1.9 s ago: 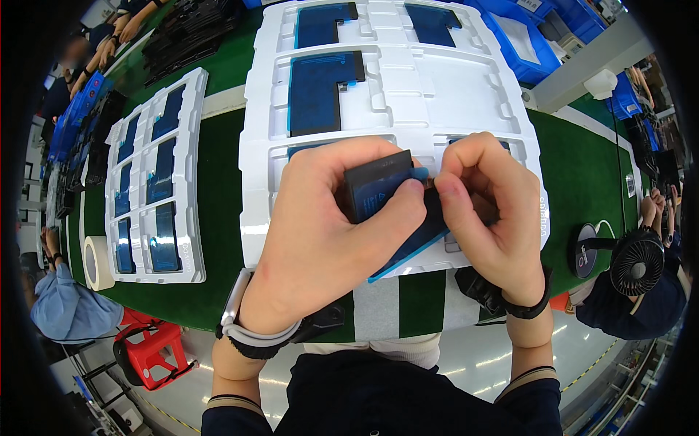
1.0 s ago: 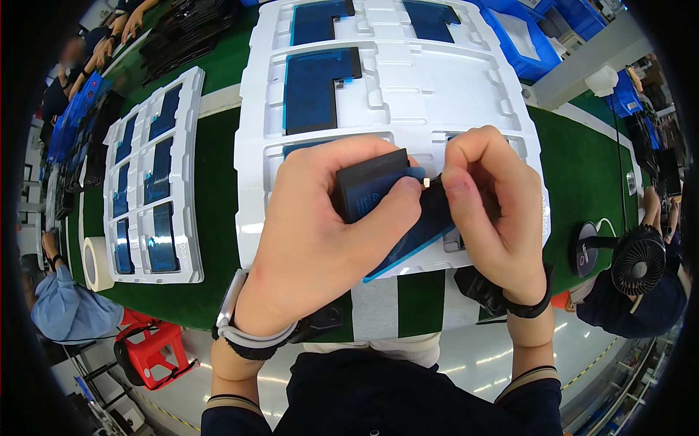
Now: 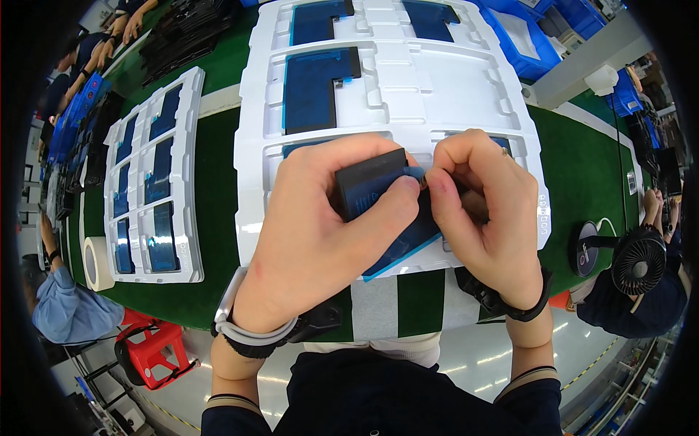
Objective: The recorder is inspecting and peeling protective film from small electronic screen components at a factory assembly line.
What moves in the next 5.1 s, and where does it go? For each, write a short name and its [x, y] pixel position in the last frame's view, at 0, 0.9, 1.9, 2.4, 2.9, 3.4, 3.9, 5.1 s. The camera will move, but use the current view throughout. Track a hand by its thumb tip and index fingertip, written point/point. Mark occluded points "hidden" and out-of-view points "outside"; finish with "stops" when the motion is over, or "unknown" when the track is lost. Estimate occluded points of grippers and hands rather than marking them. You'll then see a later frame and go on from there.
L-shaped black component with blue film: [398, 220] [401, 222] [399, 222] [395, 221] [389, 203] [389, 199] [392, 197] [456, 74]
left hand: [404, 193]/[400, 166] [404, 194]/[393, 154] [404, 193]/[392, 156] [404, 192]/[396, 161] [399, 163]/[400, 156] [394, 152]/[400, 149] [396, 157]/[402, 151] [292, 87]/[308, 72]
right hand: [439, 170]/[441, 173] [444, 177]/[441, 178] [441, 177]/[443, 179] [438, 180]/[440, 183] [524, 244]/[520, 246] [472, 276]/[484, 276] [490, 300]/[513, 297] [456, 114]/[493, 121]

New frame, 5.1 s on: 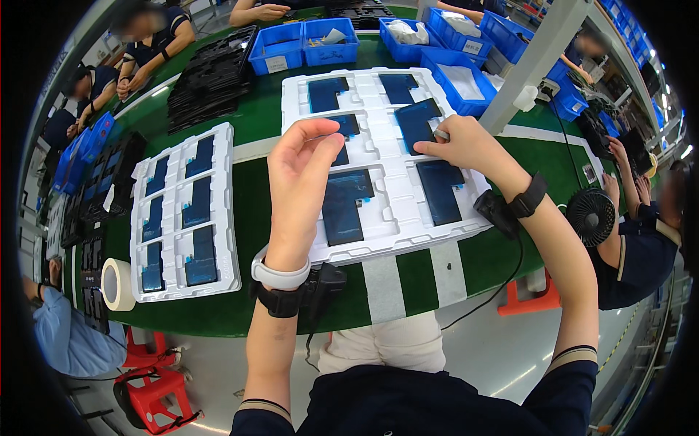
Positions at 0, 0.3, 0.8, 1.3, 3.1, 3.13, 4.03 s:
L-shaped black component with blue film: [345, 204] [345, 204] [344, 206] [348, 192] [396, 175] [396, 176] [392, 181]
small black tool: [441, 134] [439, 125] [385, 179] [381, 162] [424, 177] [425, 178] [417, 180]
left hand: [338, 136]/[340, 129] [333, 132]/[336, 126] [333, 132]/[336, 127] [341, 136]/[335, 127] [405, 188]/[396, 169] [405, 188]/[396, 170] [400, 191]/[390, 183]
right hand: [420, 150]/[446, 151] [420, 143]/[438, 142] [375, 192]/[381, 185] [356, 181]/[379, 182] [426, 179]/[424, 166] [426, 179]/[423, 167] [420, 178]/[419, 170]

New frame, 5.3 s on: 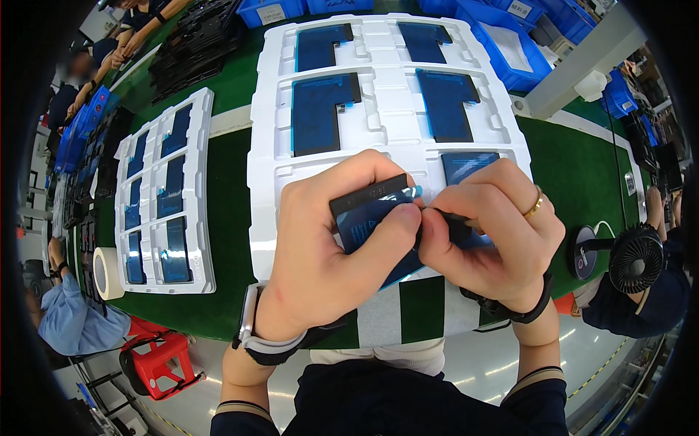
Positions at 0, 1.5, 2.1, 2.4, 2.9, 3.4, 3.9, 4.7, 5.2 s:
L-shaped black component with blue film: [395, 232] [399, 244] [399, 247] [398, 258] [392, 232] [392, 230] stops
small black tool: [449, 217] [446, 215] [444, 219] [450, 248] hidden hidden hidden hidden hidden
left hand: [407, 210]/[401, 198] [395, 219]/[394, 219] [398, 221]/[399, 220] [408, 231]/[404, 226] [393, 200]/[394, 201] [390, 197]/[395, 195] stops
right hand: [436, 204]/[443, 200] [450, 211]/[450, 202] [439, 213]/[441, 210] [430, 234]/[437, 230] [448, 201]/[450, 196] [433, 202]/[440, 198] [443, 197]/[446, 199] [435, 196]/[439, 197] [433, 198]/[437, 199]

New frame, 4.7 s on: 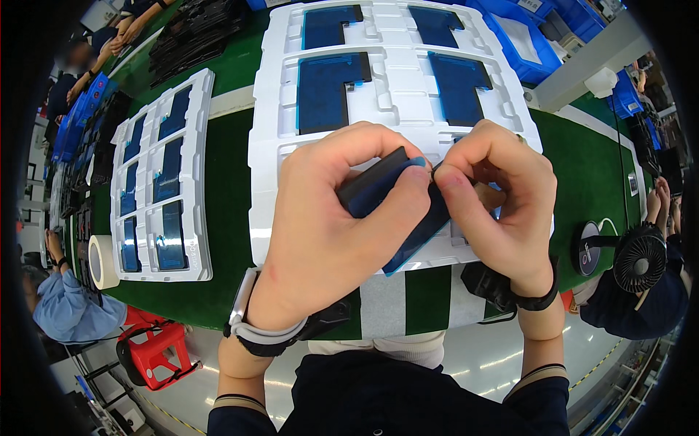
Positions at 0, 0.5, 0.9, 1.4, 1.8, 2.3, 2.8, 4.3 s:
right hand: [450, 180]/[454, 181] [448, 181]/[452, 183] [448, 181]/[452, 182] [443, 169]/[449, 173] [436, 167]/[452, 173] [436, 169]/[450, 176] [445, 175]/[450, 179] [443, 175]/[449, 179]

